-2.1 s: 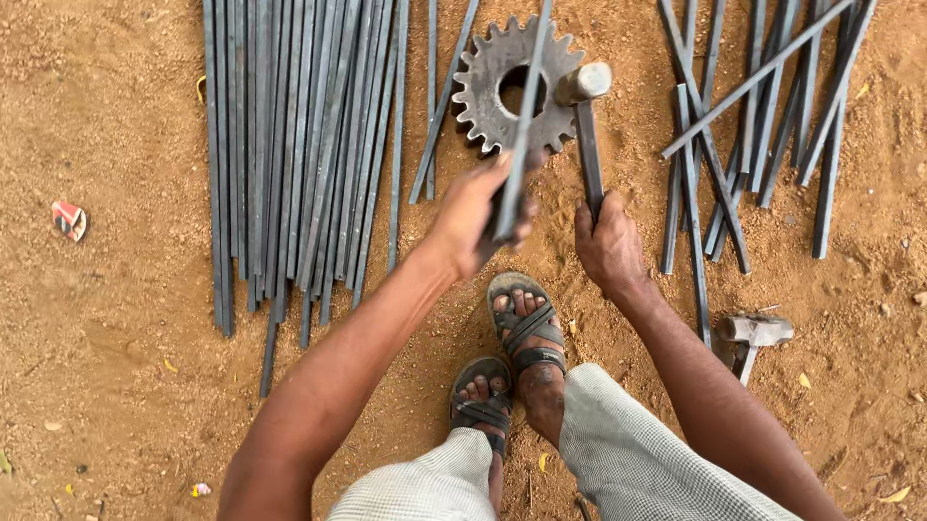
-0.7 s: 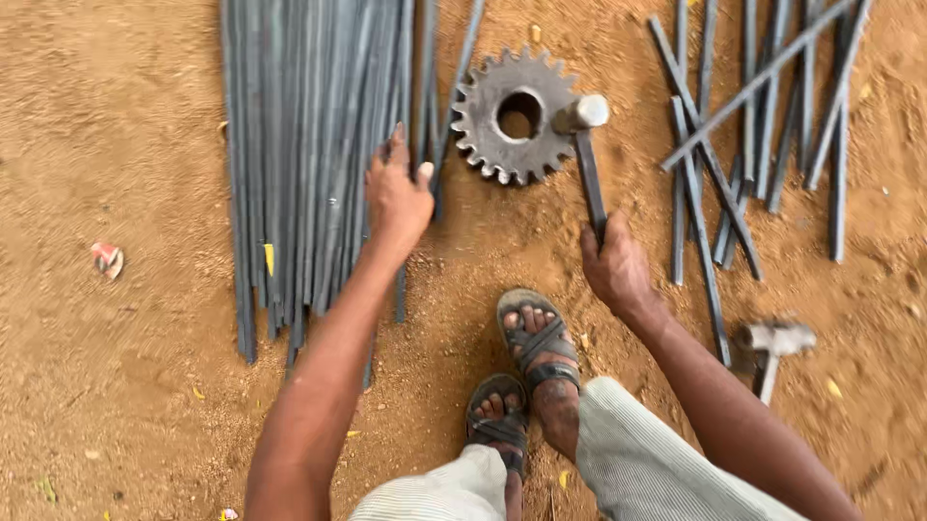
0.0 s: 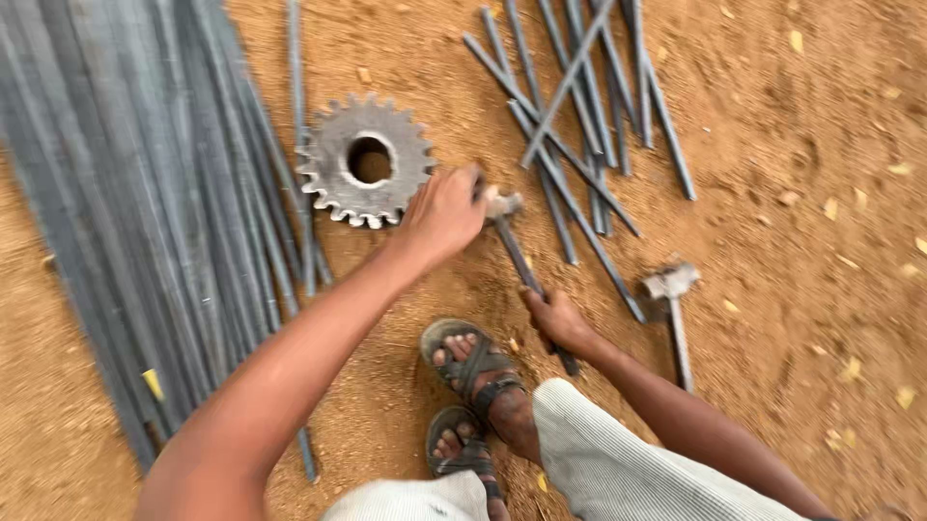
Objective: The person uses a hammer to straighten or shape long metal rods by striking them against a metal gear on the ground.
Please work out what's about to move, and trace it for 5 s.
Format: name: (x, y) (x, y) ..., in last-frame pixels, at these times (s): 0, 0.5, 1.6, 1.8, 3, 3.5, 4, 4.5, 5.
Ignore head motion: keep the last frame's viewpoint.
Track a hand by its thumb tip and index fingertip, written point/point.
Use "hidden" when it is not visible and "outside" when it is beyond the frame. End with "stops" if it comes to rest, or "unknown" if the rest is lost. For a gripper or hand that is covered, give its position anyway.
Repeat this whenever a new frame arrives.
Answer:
small hammer with dark metal handle: (517, 258) (522, 264) (510, 263) (514, 259) (517, 261) (498, 212) (427, 169) (438, 171) (449, 190)
square steel rod: (566, 81) (577, 58) (324, 99) (339, 110) (348, 132) (355, 160) (368, 158) (370, 183) (366, 157)
left hand: (486, 196)/(480, 196) (554, 142)/(550, 145) (318, 117)/(357, 123) (319, 116)/(365, 117) (315, 116)/(367, 113) (381, 272)/(383, 260) (386, 298)/(362, 271) (386, 321)/(362, 292) (378, 202)/(407, 204)
right hand: (525, 291)/(532, 313) (531, 295)/(536, 309) (516, 265)/(506, 289) (523, 267)/(516, 289) (520, 275)/(515, 292) (514, 269)/(526, 282) (450, 220)/(461, 226) (461, 222)/(477, 228) (474, 239)/(485, 244)

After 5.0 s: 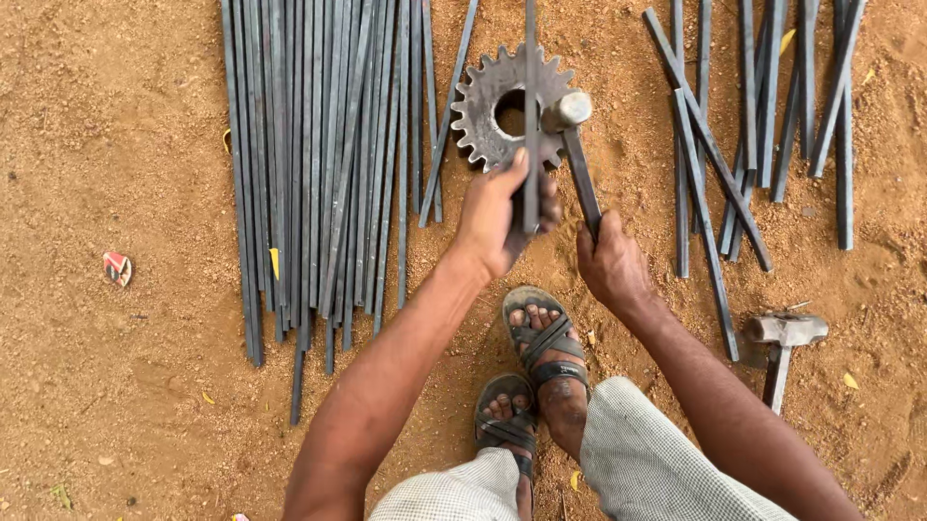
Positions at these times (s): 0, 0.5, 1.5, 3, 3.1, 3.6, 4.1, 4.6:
small hammer with dark metal handle: (578, 171) (589, 186) (580, 152) (598, 172) (597, 173) (597, 173) (590, 167) (590, 168)
square steel rod: (530, 109) (555, 98) (525, 139) (546, 82) (549, 84) (549, 94) (430, 89) (431, 109)
left hand: (521, 157)/(546, 167) (530, 87)/(575, 111) (498, 265)/(500, 283) (510, 69)/(561, 117) (508, 66)/(557, 113) (520, 64)/(558, 119) (453, 182)/(432, 154) (447, 212)/(421, 191)

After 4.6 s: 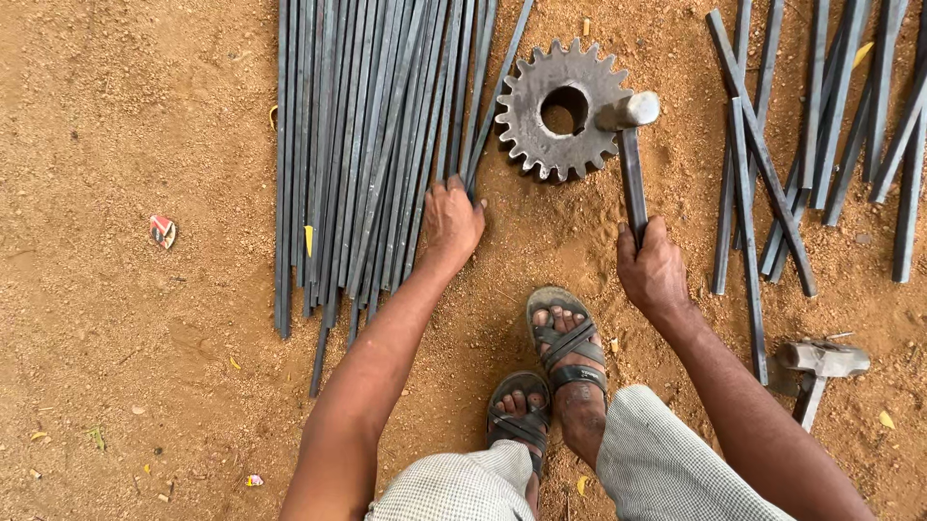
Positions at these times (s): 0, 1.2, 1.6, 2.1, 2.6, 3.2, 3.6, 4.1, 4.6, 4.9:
small hammer with dark metal handle: (632, 174) (644, 265) (644, 265) (644, 265) (644, 265) (647, 254) (649, 258) (652, 249) (689, 164) (699, 110)
square steel rod: (749, 239) (749, 239) (740, 207) (701, 186) (566, 126) (593, 56) (593, 52) (579, 92) (577, 84) (574, 92)
left hand: (481, 206)/(456, 183) (464, 227)/(445, 187) (555, 282)/(541, 243) (591, 266)/(578, 258) (542, 220)/(551, 229) (576, 78)/(615, 106) (575, 62)/(619, 83) (565, 193)/(571, 203) (540, 180)/(551, 206) (533, 209)/(543, 232)
right hand: (629, 230)/(638, 238) (678, 267)/(698, 274) (734, 294)/(761, 300) (694, 243)/(682, 253) (573, 204)/(566, 203) (635, 288)/(657, 275) (634, 286)/(638, 288) (642, 285)/(646, 294) (648, 201)/(655, 200) (659, 191)/(664, 198)

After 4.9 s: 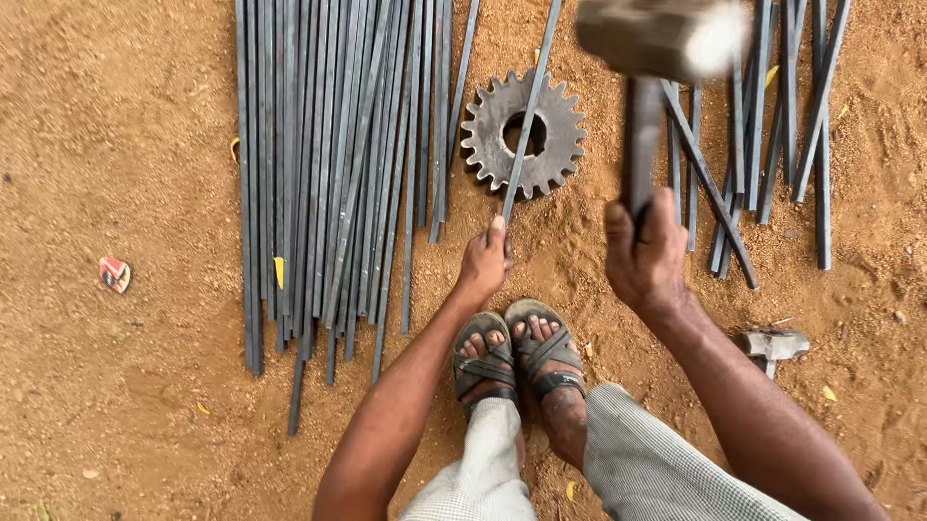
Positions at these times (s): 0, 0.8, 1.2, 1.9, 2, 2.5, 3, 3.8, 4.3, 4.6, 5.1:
small hammer with dark metal handle: (642, 130) (563, 160) (594, 184) (599, 189) (599, 193) (601, 197) (599, 185) (556, 154) (571, 156) (580, 194) (588, 204)
square steel rod: (529, 116) (515, 182) (523, 158) (556, 109) (555, 110) (556, 113) (543, 138) (515, 144) (504, 154) (512, 154) (533, 114)
left hand: (498, 225)/(510, 247) (481, 293)/(492, 325) (497, 260)/(512, 284) (516, 88)/(568, 135) (515, 90)/(569, 136) (541, 108)/(585, 110) (532, 142)/(567, 144) (487, 257)/(494, 264) (473, 279)/(480, 286) (486, 245)/(515, 246) (514, 112)/(561, 114)
right hand: (614, 203)/(619, 209) (580, 207)/(584, 219) (597, 235)/(602, 244) (598, 232)/(606, 238) (599, 232)/(607, 240) (596, 231)/(608, 239) (597, 233)/(608, 240) (573, 215)/(583, 225) (579, 208)/(591, 218) (589, 241)/(596, 253) (592, 244)/(600, 252)

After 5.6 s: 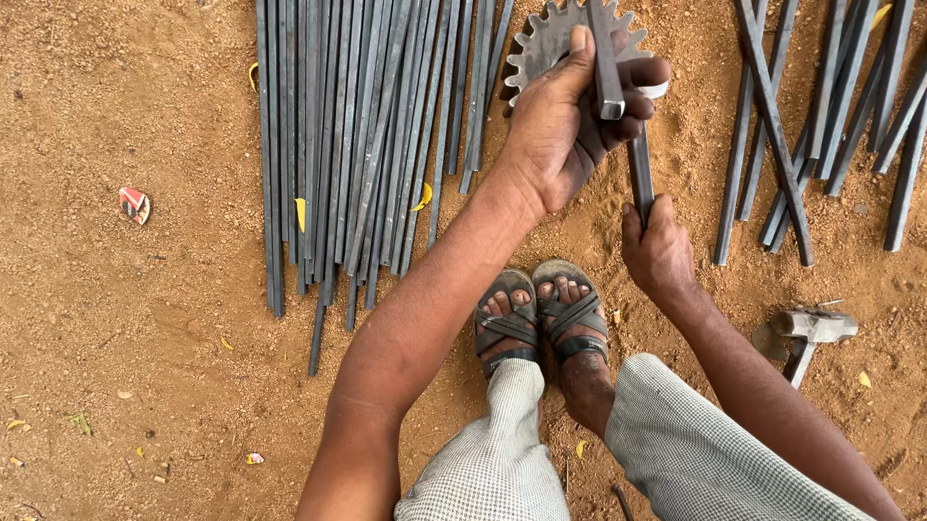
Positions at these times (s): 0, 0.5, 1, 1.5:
small hammer with dark metal handle: (640, 166) (631, 154) (611, 141) (616, 140)
square steel rod: (604, 51) (558, 94) (527, 144) (510, 7)
left hand: (578, 35)/(641, 57) (502, 236)/(499, 237) (504, 118)/(529, 168) outside
right hand: (635, 210)/(645, 220) (633, 209)/(638, 223) (621, 192)/(629, 202) (623, 192)/(631, 202)

